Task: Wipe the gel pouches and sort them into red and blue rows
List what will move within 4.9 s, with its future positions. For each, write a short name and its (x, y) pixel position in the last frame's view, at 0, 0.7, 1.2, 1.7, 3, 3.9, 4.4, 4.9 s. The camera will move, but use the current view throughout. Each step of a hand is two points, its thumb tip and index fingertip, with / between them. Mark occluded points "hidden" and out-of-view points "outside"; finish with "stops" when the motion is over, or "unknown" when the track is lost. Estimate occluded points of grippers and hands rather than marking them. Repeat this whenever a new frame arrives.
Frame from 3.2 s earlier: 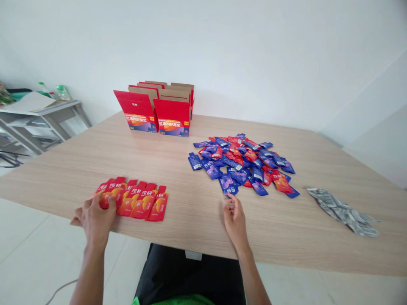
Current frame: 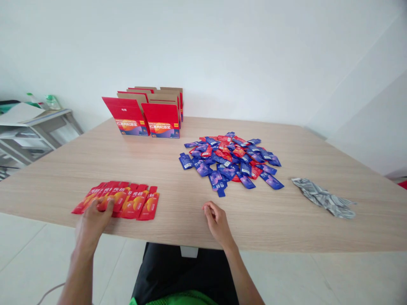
red gel pouch: (256, 172) (256, 172) (256, 172) hidden (126, 199) stops
right hand: (204, 205)/(202, 213) (227, 189)/(223, 194) (254, 171)/(262, 174) unknown

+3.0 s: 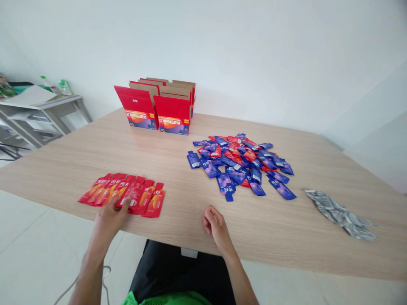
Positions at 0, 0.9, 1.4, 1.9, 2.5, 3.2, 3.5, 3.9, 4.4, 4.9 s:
red gel pouch: hidden hidden (266, 169) (271, 171) (218, 198) (153, 208) (98, 189) (103, 190) stops
left hand: (130, 197)/(125, 206) (147, 208)/(145, 203) (194, 228)/(200, 233) (194, 229)/(200, 234) (202, 229)/(197, 207) (154, 212)/(153, 216) (97, 192)/(96, 195) (97, 191)/(96, 194) (98, 188)/(97, 191) unknown
right hand: (205, 209)/(206, 221) (259, 180)/(257, 183) unknown

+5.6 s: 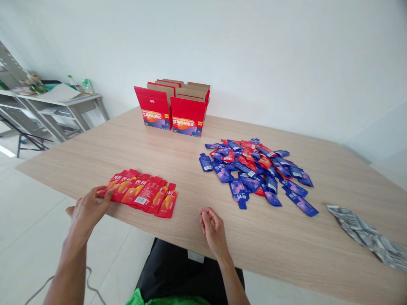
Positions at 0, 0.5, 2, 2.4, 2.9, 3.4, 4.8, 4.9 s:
red gel pouch: (229, 157) (229, 157) (228, 158) (134, 187) (133, 182) (128, 183) (130, 188) (130, 188)
red gel pouch: hidden hidden hidden hidden hidden (246, 158) (248, 157) (253, 152)
left hand: (111, 188)/(107, 188) (163, 218)/(166, 213) (190, 238)/(199, 239) (176, 236)/(182, 230) (178, 235)/(183, 229) (175, 234)/(182, 228) (180, 231)/(189, 230) (184, 231)/(191, 229)
right hand: (202, 211)/(199, 217) (223, 204)/(218, 208) (234, 165)/(231, 165) (136, 193)/(135, 194) (118, 197)/(121, 195) (114, 200)/(117, 193) (258, 157)/(258, 159) (263, 155)/(263, 157)

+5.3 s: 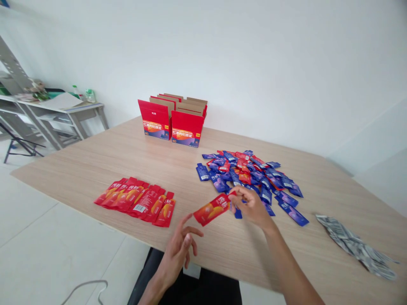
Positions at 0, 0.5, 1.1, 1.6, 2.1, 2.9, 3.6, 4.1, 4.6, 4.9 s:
red gel pouch: (146, 201) (146, 201) (146, 201) (146, 201) (152, 201) (162, 215) (142, 199) (145, 201) (149, 202) (149, 202)
red gel pouch: (212, 209) (185, 221) (161, 228) (196, 237) (196, 237) (196, 237) (196, 237) (196, 237) (196, 237) (202, 235)
left hand: (190, 232)/(191, 216) (184, 230)/(175, 265) (152, 233)/(150, 251) (180, 237)/(176, 230) unknown
right hand: (228, 195)/(230, 199) (199, 200)/(197, 204) (163, 189)/(156, 188) (157, 187)/(157, 186) (161, 186)/(165, 187) (174, 191)/(172, 192) (150, 186)/(152, 185) (153, 188)/(154, 188) (202, 206)/(201, 203) (209, 219)/(208, 218)

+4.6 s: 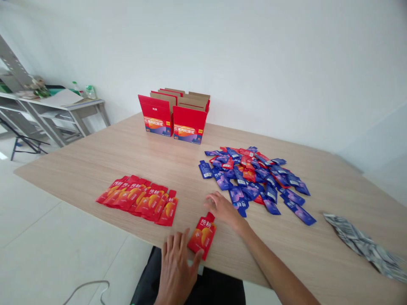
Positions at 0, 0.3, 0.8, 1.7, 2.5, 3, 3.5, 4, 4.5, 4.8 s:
red gel pouch: (202, 236) (206, 236) (187, 222) (142, 201) (146, 200) stops
red gel pouch: hidden hidden hidden (228, 164) (228, 164) (228, 164) (219, 180) (206, 207) (187, 225) (181, 225)
left hand: (195, 247)/(190, 232) (202, 257)/(195, 235) (185, 237)/(177, 222) (143, 209)/(126, 212) (137, 219)/(141, 226) (199, 237)/(199, 250) (198, 234)/(197, 249) (203, 229)/(188, 208) (186, 230)/(186, 215) (173, 229)/(175, 214)
right hand: (205, 204)/(204, 201) (212, 219)/(211, 217) (192, 198)/(197, 199) (150, 186)/(153, 186) (158, 179)/(159, 180) (231, 164)/(234, 165) unknown

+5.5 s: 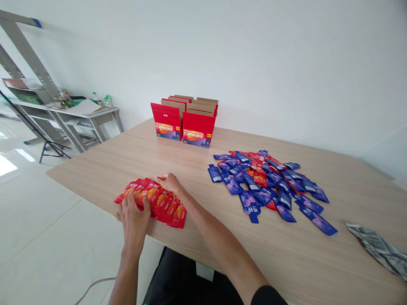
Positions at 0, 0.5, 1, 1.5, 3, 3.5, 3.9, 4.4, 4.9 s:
blue gel pouch: hidden hidden hidden hidden (270, 247) (272, 247) (268, 258) (267, 241) (266, 240)
blue gel pouch: (250, 204) (250, 204) (250, 204) (250, 204) (250, 204) (250, 204) (250, 204) (293, 215) (298, 248)
left hand: (144, 196)/(135, 189) (146, 200)/(140, 193) (154, 204)/(155, 197) (229, 254)/(244, 255) (263, 250)/(267, 235) (269, 259)/(274, 240) (276, 276)/(277, 250) (270, 263)/(275, 243) (265, 259)/(273, 241)
right hand: (153, 181)/(157, 181) (153, 184)/(156, 183) (169, 179)/(169, 180) (242, 179)/(247, 174) (274, 256)/(277, 246) (277, 235)/(273, 233) (244, 206)/(250, 209) (306, 204)/(298, 205) (289, 219)/(284, 219)

